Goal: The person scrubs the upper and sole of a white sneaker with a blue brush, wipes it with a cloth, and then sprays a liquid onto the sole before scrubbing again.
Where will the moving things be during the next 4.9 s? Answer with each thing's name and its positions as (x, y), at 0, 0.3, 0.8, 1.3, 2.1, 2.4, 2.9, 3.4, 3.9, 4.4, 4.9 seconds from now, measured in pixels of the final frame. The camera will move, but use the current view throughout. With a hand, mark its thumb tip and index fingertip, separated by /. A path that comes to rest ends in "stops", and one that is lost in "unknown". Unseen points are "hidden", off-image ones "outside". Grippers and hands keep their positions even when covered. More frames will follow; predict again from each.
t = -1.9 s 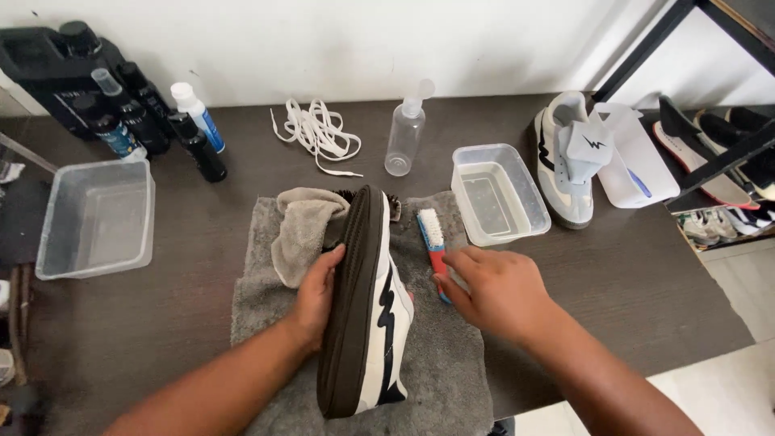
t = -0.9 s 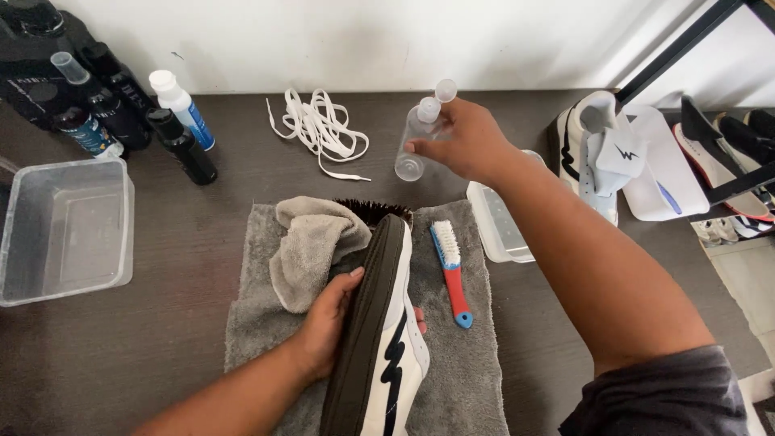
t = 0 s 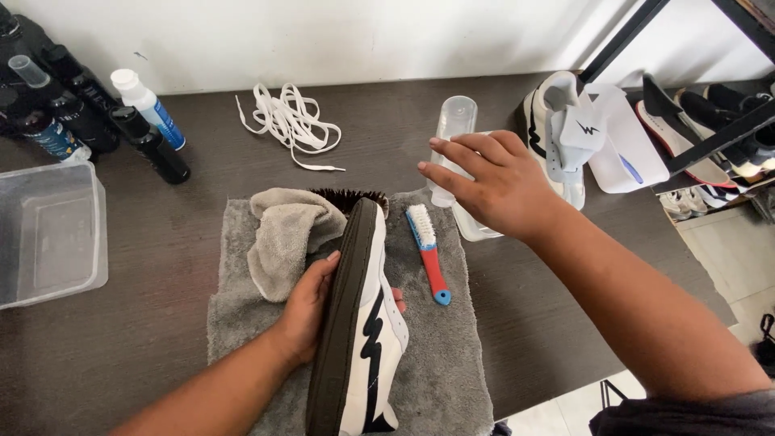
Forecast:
clear flip-cap bottle: (452, 145) (461, 146) (463, 146) (467, 141) (464, 135) (464, 131) (470, 124) (474, 126) (413, 131) (406, 143) (410, 139)
left hand: (338, 254)/(387, 276) (336, 254)/(386, 273) (337, 254)/(385, 265) (337, 254)/(386, 261) (337, 254)/(387, 260) (336, 254)/(386, 261) (336, 254)/(386, 264) (337, 254)/(387, 274) (338, 255)/(388, 279) (336, 247)/(397, 291) (333, 247)/(392, 285)
right hand: (448, 167)/(422, 166) (455, 171)/(427, 170) (456, 178)/(424, 176) (454, 183)/(424, 180) (448, 183)/(420, 183) (446, 178)/(417, 179) (453, 166)/(418, 162) (467, 157)/(433, 130) (407, 142)/(426, 83) (401, 146)/(416, 120) (420, 148)/(457, 93)

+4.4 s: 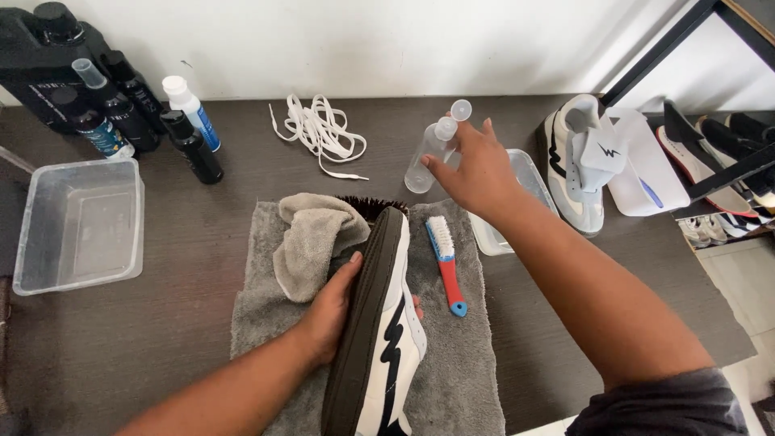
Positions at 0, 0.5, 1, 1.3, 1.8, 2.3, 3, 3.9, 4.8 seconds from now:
white sneaker with black stripe and dark sole: (378, 329) (377, 330) (375, 330) (376, 328) (389, 322) (416, 277) (429, 338) stops
blue and red scrub brush: (446, 264) (446, 264) (446, 264) (447, 259) (495, 247) (566, 210) (540, 215) (545, 207) (566, 211)
left hand: (360, 254)/(416, 300) (357, 253)/(411, 294) (356, 254)/(411, 293) (357, 254)/(405, 273) (363, 246)/(396, 279) (409, 211)/(422, 229) (414, 268)/(437, 297) (411, 285)/(431, 280) (409, 282)/(435, 290)
right hand: (426, 160)/(442, 136) (446, 163)/(483, 112) (447, 282)/(475, 279) (446, 281)/(466, 277) (494, 265)/(503, 256) (576, 223)/(585, 217) (555, 225)/(544, 216) (564, 221)/(563, 211) (575, 225)/(577, 212)

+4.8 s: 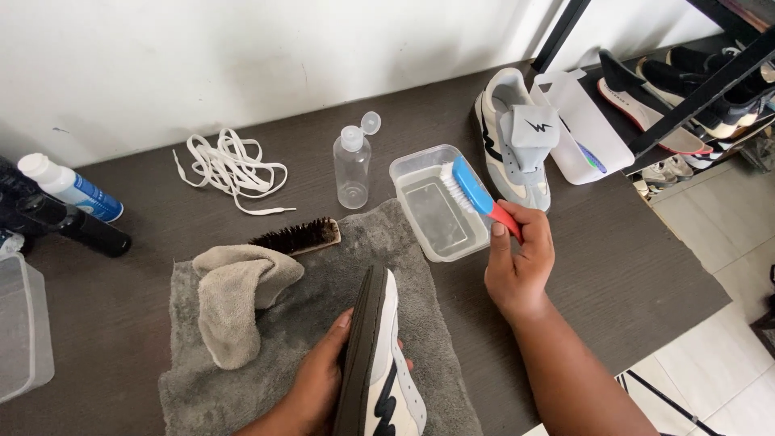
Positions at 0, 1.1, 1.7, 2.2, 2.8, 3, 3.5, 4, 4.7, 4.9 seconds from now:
left hand: (345, 318)/(378, 317) (345, 316)/(397, 339) (345, 317)/(397, 336) (344, 317)/(396, 338) (345, 319)/(397, 337) (345, 318)/(397, 339) (345, 318)/(397, 333) (346, 316)/(400, 341) (346, 316)/(398, 335) (346, 317)/(397, 334)
right hand: (501, 224)/(503, 207) (503, 224)/(511, 206) (499, 227)/(529, 196) (496, 225)/(501, 201) (497, 227)/(500, 205) (502, 229)/(529, 199) (501, 235)/(517, 207) (495, 233)/(495, 215) (498, 237)/(521, 205) (492, 238)/(507, 210)

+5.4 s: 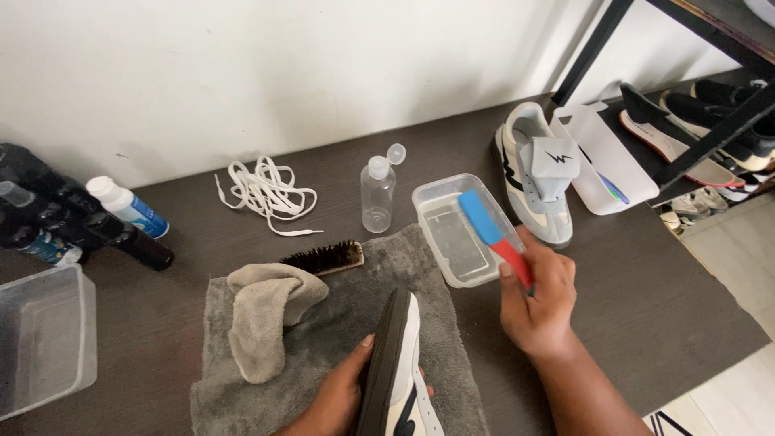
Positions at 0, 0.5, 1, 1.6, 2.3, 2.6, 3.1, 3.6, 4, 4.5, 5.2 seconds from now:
blue and red scrub brush: (496, 241) (499, 241) (506, 238) (494, 244) (499, 243) (495, 241) (499, 240) (494, 241) (510, 238) stops
right hand: (508, 266)/(516, 242) (509, 269)/(527, 237) (514, 265)/(523, 259) (514, 266)/(522, 238) (517, 268)/(518, 247) (509, 265)/(520, 243) (511, 265)/(522, 242) (509, 262)/(510, 250) (518, 264)/(546, 236) (524, 265)/(555, 234) (522, 265)/(545, 236)

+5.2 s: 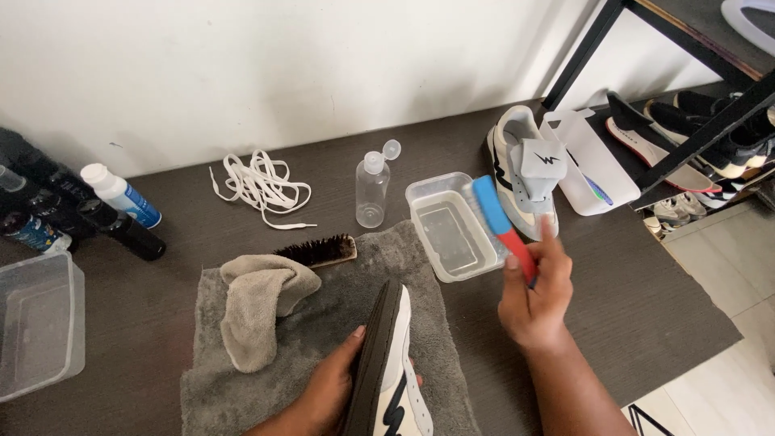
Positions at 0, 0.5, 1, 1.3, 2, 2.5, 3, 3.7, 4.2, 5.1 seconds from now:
white sneaker with black stripe and dark sole: (385, 378) (386, 377) (383, 378) (386, 377) (385, 378) (385, 379) (386, 378) (384, 382) (386, 385) (385, 403)
blue and red scrub brush: (504, 231) (499, 234) (492, 235) (506, 233) (488, 239) (515, 234) (519, 230) (503, 232) (522, 238) (395, 312)
left hand: (360, 327)/(411, 362) (362, 329)/(412, 360) (360, 328)/(410, 358) (361, 328)/(412, 358) (360, 329)/(410, 358) (362, 330)/(406, 352) (361, 330)/(408, 358) (362, 329)/(404, 357) (363, 330)/(405, 360) (358, 329)/(385, 311)
right hand: (513, 259)/(535, 232) (510, 261)/(523, 236) (508, 260)/(516, 235) (513, 263)/(532, 234) (510, 260)/(514, 238) (526, 264)/(577, 232) (525, 261)/(547, 235) (520, 259)/(530, 229) (521, 264)/(540, 235) (370, 294)/(406, 282)

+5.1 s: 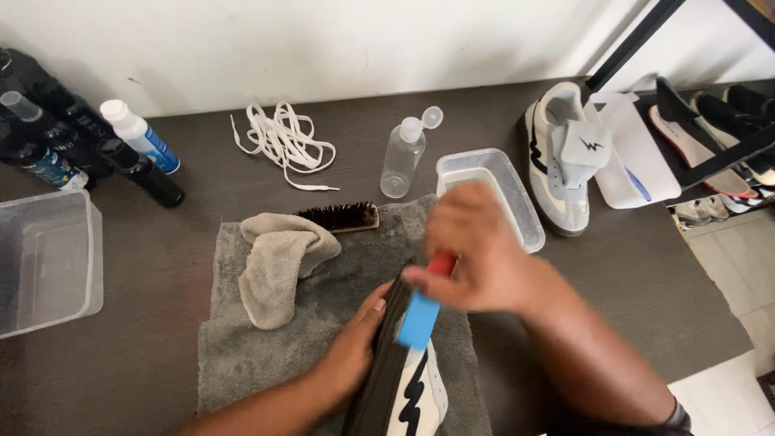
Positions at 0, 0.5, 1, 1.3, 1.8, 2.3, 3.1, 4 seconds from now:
white sneaker with black stripe and dark sole: (400, 373) (409, 365) (397, 372) (402, 367) (402, 376) (404, 353) (402, 340) (403, 372)
blue and red scrub brush: (430, 291) (437, 256) (415, 323) (426, 277) (410, 331) (437, 246) (438, 247) (406, 347)
right hand: (406, 270)/(443, 262) (426, 229)/(445, 241) (403, 267)/(427, 282) (412, 237)/(435, 256) (391, 283)/(405, 292) (432, 219)/(446, 245) (424, 223)/(443, 235) (388, 300)/(405, 305)

